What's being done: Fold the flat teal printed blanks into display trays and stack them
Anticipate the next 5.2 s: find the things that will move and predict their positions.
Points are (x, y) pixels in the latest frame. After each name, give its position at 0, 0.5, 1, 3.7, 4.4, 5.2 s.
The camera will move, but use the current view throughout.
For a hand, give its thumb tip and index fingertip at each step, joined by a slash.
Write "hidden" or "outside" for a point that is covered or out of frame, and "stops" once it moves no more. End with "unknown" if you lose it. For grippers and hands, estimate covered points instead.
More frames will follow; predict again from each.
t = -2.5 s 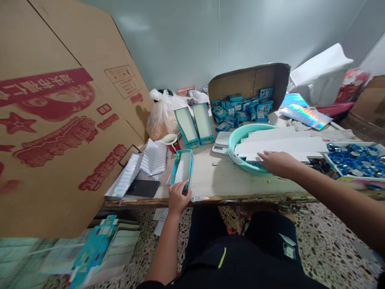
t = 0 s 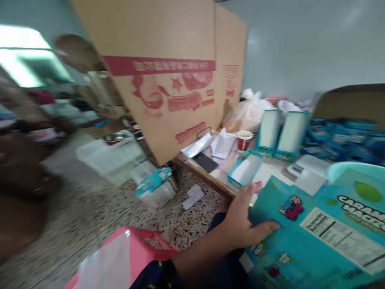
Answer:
teal printed tray blank: (322, 233) (275, 235) (292, 240) (299, 218) (286, 185) (298, 220)
left hand: (278, 238)/(260, 188) (274, 234)/(251, 182) (285, 219)/(280, 215) (284, 227)/(287, 210) (284, 223)/(277, 205) (301, 218)/(273, 209)

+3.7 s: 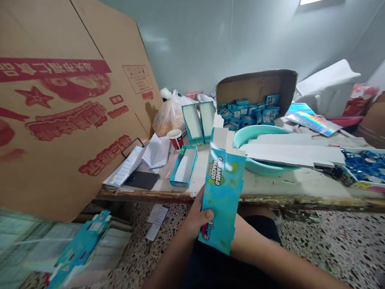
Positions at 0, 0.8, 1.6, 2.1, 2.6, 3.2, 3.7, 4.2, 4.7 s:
teal printed tray blank: (221, 193) (210, 171) (231, 189) (230, 192) (230, 190) (229, 186) (229, 184) (234, 185) (225, 188)
left hand: (210, 209)/(216, 190) (219, 202)/(215, 189) (232, 187)/(217, 192) (220, 208)/(219, 193) (220, 202)/(223, 192) (227, 208)/(221, 196) (224, 201)/(217, 197) (229, 208)/(225, 179) (228, 198)/(218, 186)

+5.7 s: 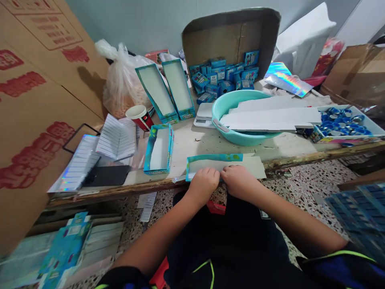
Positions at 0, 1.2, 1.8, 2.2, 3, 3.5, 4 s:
teal printed tray blank: (221, 167) (222, 167) (220, 172) (223, 201) (217, 210) (216, 210) (211, 210)
left hand: (214, 179)/(214, 180) (228, 163)/(222, 156) (217, 159)/(210, 159) (227, 179)/(227, 181) (216, 198)/(216, 192) (216, 200)/(217, 192) (198, 189)/(200, 189)

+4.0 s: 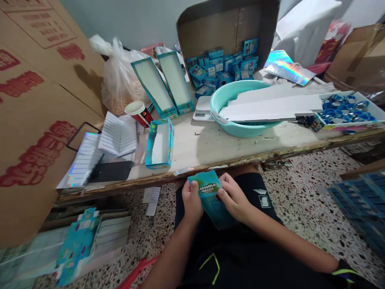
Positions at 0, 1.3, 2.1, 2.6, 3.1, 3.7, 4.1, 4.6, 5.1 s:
teal display tray: (159, 144) (159, 144) (159, 144) (159, 144) (159, 144) (165, 166) (167, 168) hidden hidden
teal printed tray blank: (212, 199) (196, 150) (210, 158) (191, 166) (211, 153) (160, 137) (164, 137) (167, 139) (178, 141)
left hand: (198, 180)/(200, 180) (182, 160)/(202, 156) unknown
right hand: (217, 189)/(217, 197) (211, 188)/(201, 186) (203, 218)/(200, 219) (215, 206)/(205, 209) (219, 190)/(212, 194) (159, 160)/(158, 161) (162, 163)/(164, 164) (156, 170)/(161, 164) (160, 168)/(161, 168)

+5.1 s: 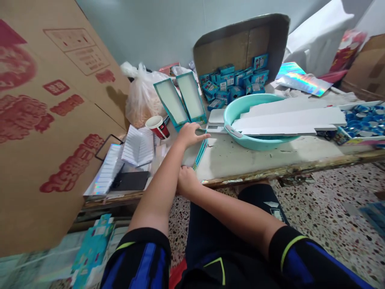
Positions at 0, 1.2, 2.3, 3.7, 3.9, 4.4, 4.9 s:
teal printed tray blank: (193, 153) (165, 154) stops
teal printed tray blank: (288, 122) (288, 122) (283, 121) (178, 52) (181, 97) (213, 112) (212, 117)
left hand: (207, 134)/(200, 132) (224, 158)/(223, 153) (226, 159)/(223, 159) (195, 134)/(168, 107) (182, 129)/(107, 88) (211, 139)/(176, 99) (198, 126)/(206, 115)
right hand: (176, 179)/(176, 178) (279, 133)/(273, 132) (274, 129)/(276, 135) (287, 48)/(269, 65) (229, 106)/(217, 113) (247, 118)/(235, 92) (241, 123)/(218, 109)

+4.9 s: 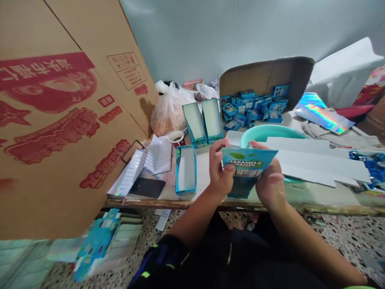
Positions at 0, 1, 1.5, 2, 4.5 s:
teal printed tray blank: (245, 171) (222, 172) (222, 178) (221, 162) (240, 186)
left hand: (230, 169)/(234, 155) (224, 194)/(215, 179) (213, 184)/(219, 185) unknown
right hand: (266, 174)/(245, 151) (228, 205)/(220, 198) (222, 213)/(214, 217) (227, 195)/(225, 195) (246, 196)/(238, 178)

